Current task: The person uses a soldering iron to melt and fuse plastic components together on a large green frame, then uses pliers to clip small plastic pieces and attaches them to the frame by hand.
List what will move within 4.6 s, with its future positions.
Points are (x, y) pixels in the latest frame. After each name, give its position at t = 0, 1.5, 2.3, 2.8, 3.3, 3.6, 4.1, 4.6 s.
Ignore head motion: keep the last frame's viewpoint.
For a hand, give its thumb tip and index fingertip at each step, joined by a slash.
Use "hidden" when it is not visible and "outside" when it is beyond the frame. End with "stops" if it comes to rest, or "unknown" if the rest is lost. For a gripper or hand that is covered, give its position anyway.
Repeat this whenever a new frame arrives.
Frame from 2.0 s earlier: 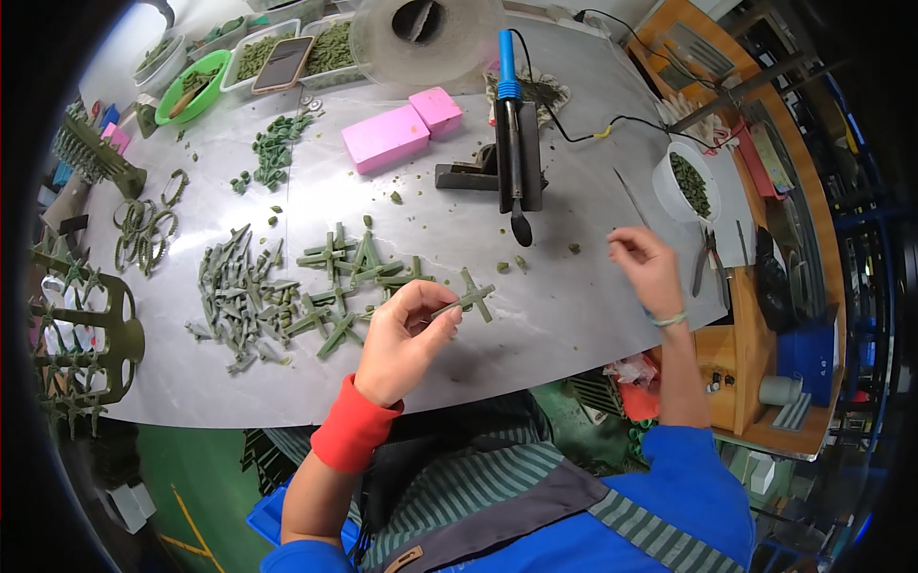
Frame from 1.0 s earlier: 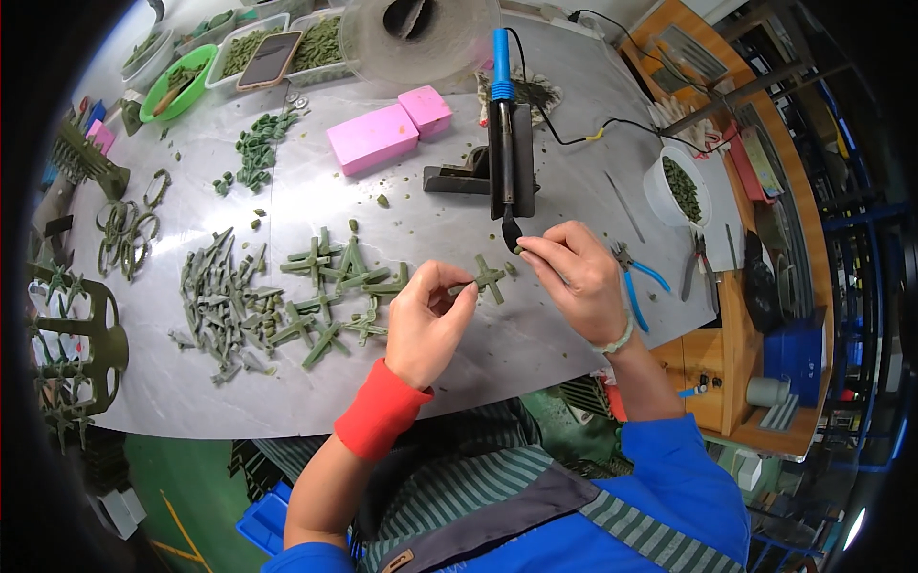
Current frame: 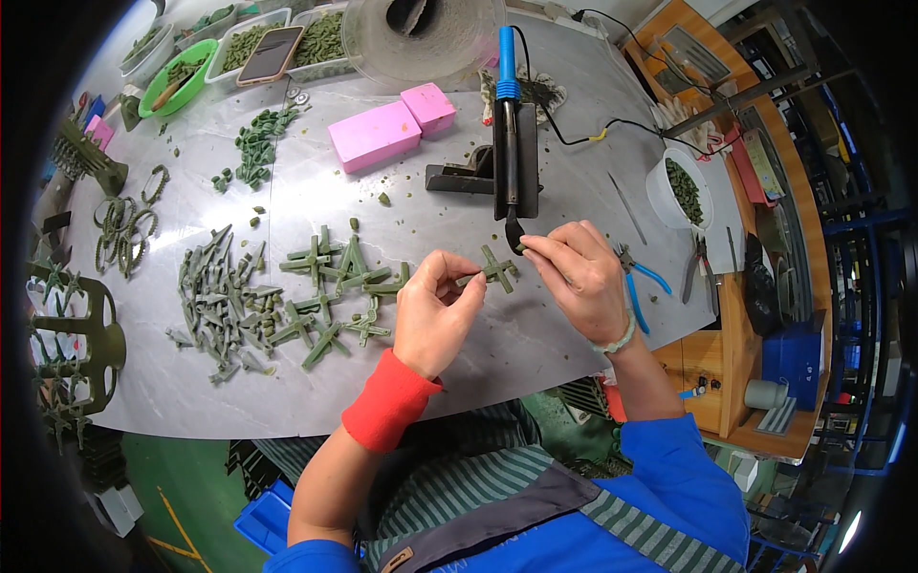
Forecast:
green cross-shaped plastic piece: (496, 269) (372, 321) (346, 360) (330, 384) stops
green cross-shaped plastic piece: (400, 285) (400, 285) (443, 299) (473, 292) (484, 278) (490, 273) stops
small green plastic pellet: hidden hidden (567, 278) (548, 266) (520, 247) (521, 247) (521, 247) (506, 266)
left hand: (480, 280)/(473, 276) (373, 332)/(372, 307) (429, 316)/(427, 291) (461, 304)/(455, 293) (474, 289)/(465, 282) (478, 282)/(470, 277) stops

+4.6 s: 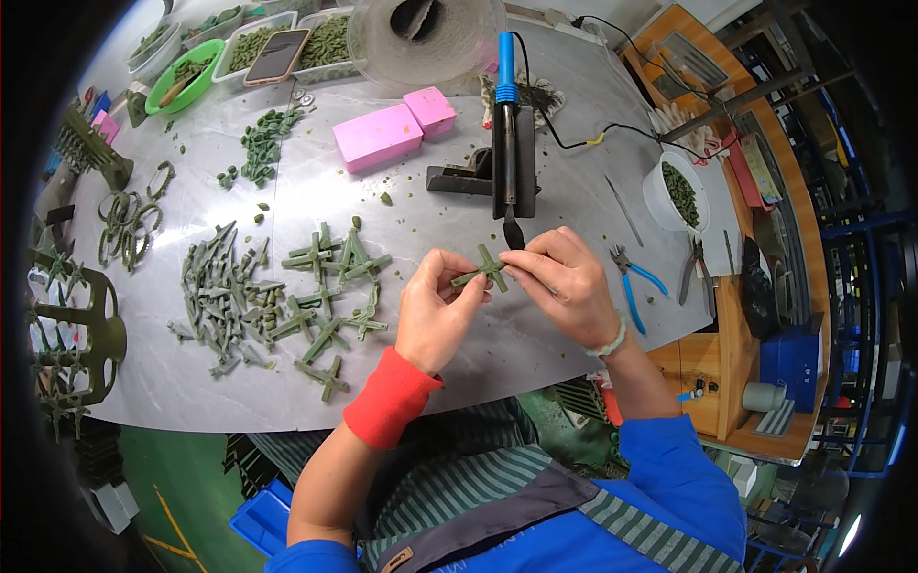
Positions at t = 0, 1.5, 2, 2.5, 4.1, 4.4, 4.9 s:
white bowl of green pellets: (676, 193) (676, 193) (676, 193) (676, 193) (681, 196) (680, 193) (735, 207)
right hand: (518, 271)/(512, 256) (535, 254)/(528, 238) (533, 252)/(527, 235) (533, 253)/(527, 236) (689, 221)/(692, 227) (692, 217)/(679, 214) (721, 225)/(723, 213)

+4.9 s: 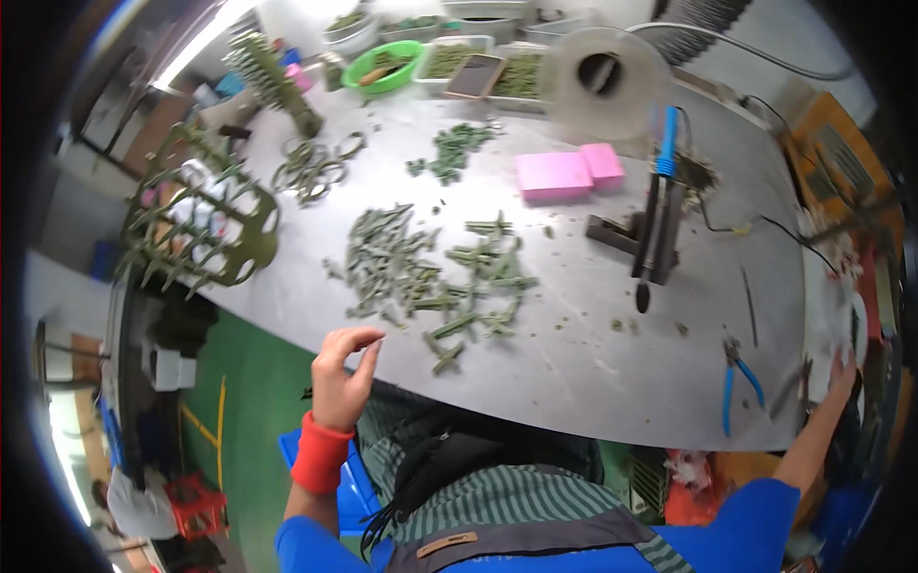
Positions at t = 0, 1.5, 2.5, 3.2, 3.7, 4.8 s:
blue-handled soldering iron: (661, 193) (671, 202) (772, 220) (767, 198) stops
black metal soldering iron stand: (641, 241) (648, 246) (744, 219) (739, 203) stops
large green plastic frame: (201, 212) (204, 227) (229, 220) (534, 286) (660, 366) (386, 272)
left hand: (376, 345)/(378, 335) (229, 296)/(223, 281) (253, 328)/(257, 308) (434, 377)/(456, 364) (541, 384)/(557, 383) (360, 373)/(382, 362)
right hand: (839, 350)/(845, 338) (663, 271)/(670, 260) (723, 241)/(725, 250) (650, 334)/(651, 317) (736, 339)/(738, 333) (564, 167)/(565, 150)

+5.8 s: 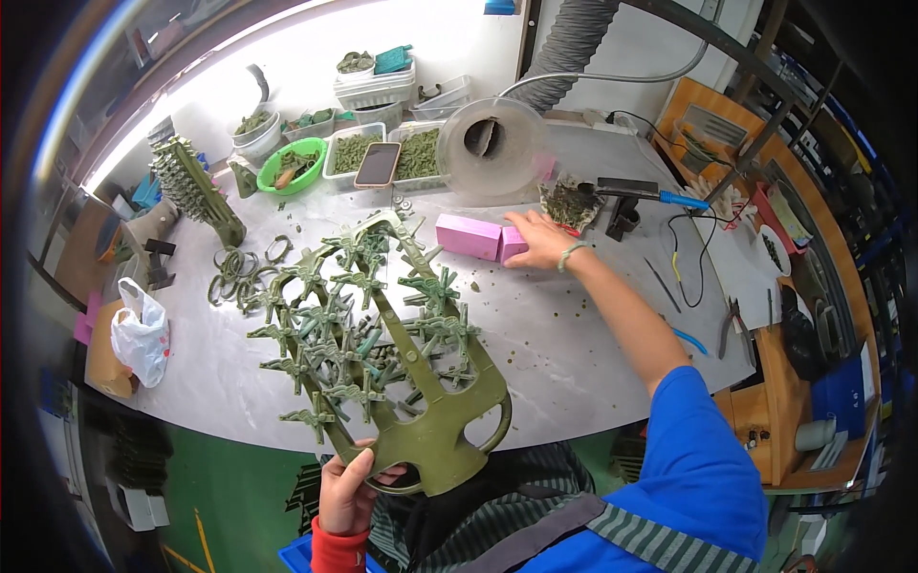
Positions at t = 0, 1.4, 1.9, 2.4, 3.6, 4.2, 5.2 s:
blue-handled soldering iron: (647, 195) (647, 195) (647, 195) (647, 195) (656, 198) (711, 232) (662, 419)
large green plastic frame: (387, 348) (529, 319) stops
long pink block: (469, 236) (494, 223) stops
short pink block: (514, 245) (530, 221) stops
green cross-shaped plastic sprig: hidden hidden hidden hidden (383, 326) (536, 294) (561, 289)
left hand: (365, 455)/(380, 442) (499, 399)/(510, 395) (501, 381)/(510, 380) (501, 393)/(507, 388) (371, 337)/(369, 327) (488, 302)/(495, 284) (538, 287)/(550, 276)
right hand: (510, 262)/(508, 221) (637, 318)/(633, 332) (612, 377)/(599, 369) (701, 200)/(697, 210) (706, 212)/(695, 206) (753, 267)/(741, 258) (715, 459)/(706, 449)

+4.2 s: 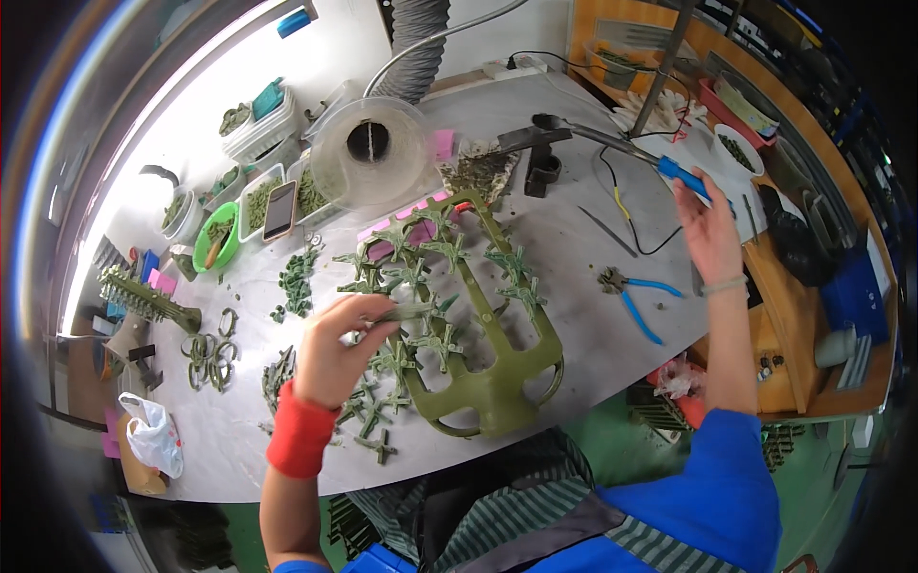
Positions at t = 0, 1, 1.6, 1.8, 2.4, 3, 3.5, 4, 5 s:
blue-handled soldering iron: (643, 155) (620, 412) (558, 385) (549, 375) (552, 375) (591, 414) (593, 425) (599, 423) (615, 421)
green cross-shaped plastic sprig: (426, 308) (468, 284) stops
green cross-shaped plastic sprig: hidden hidden hidden hidden hidden (353, 322) (339, 324) (331, 325) (491, 323)
left hand: (385, 330)/(385, 309) (448, 287)/(456, 272) (447, 286)/(455, 271) (448, 287)/(456, 272) (451, 286)/(458, 269) (322, 308)/(321, 300) (312, 341)/(307, 327) (344, 337)/(349, 311) (464, 329)/(471, 311)
right hand: (709, 182)/(691, 175) (697, 442)/(683, 433) (603, 429)/(599, 419) (591, 420)/(589, 409) (595, 420)/(593, 410) (661, 457)/(650, 443) (662, 462)/(653, 448) (663, 455)/(653, 443) (666, 453)/(659, 447)

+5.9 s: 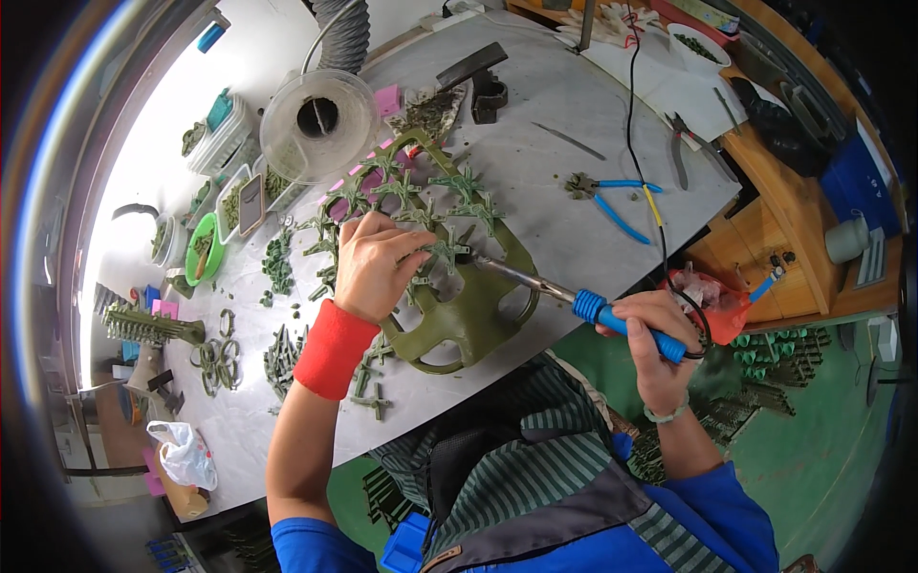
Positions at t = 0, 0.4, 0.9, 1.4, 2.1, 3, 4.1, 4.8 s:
blue-handled soldering iron: (562, 294) (610, 313) (657, 291) (687, 247) (578, 139) (529, 133) (614, 141) (623, 137)
green cross-shaped plastic sprig: hidden hidden (327, 283) (320, 285) (410, 138) (424, 148) stops
left hand: (425, 258)/(432, 239) (410, 257)/(413, 233) (348, 326)/(345, 313) (316, 294)/(310, 290) (395, 154)/(404, 136) (403, 152)/(412, 139) (342, 323)/(343, 310) (312, 300)/(306, 290)
right hand: (628, 320)/(621, 315) (686, 331)/(674, 325) (749, 308)/(730, 303) (776, 271)/(759, 263) (657, 131)/(640, 136) (592, 121)/(577, 127) (685, 134)/(672, 133) (699, 131)/(681, 127)

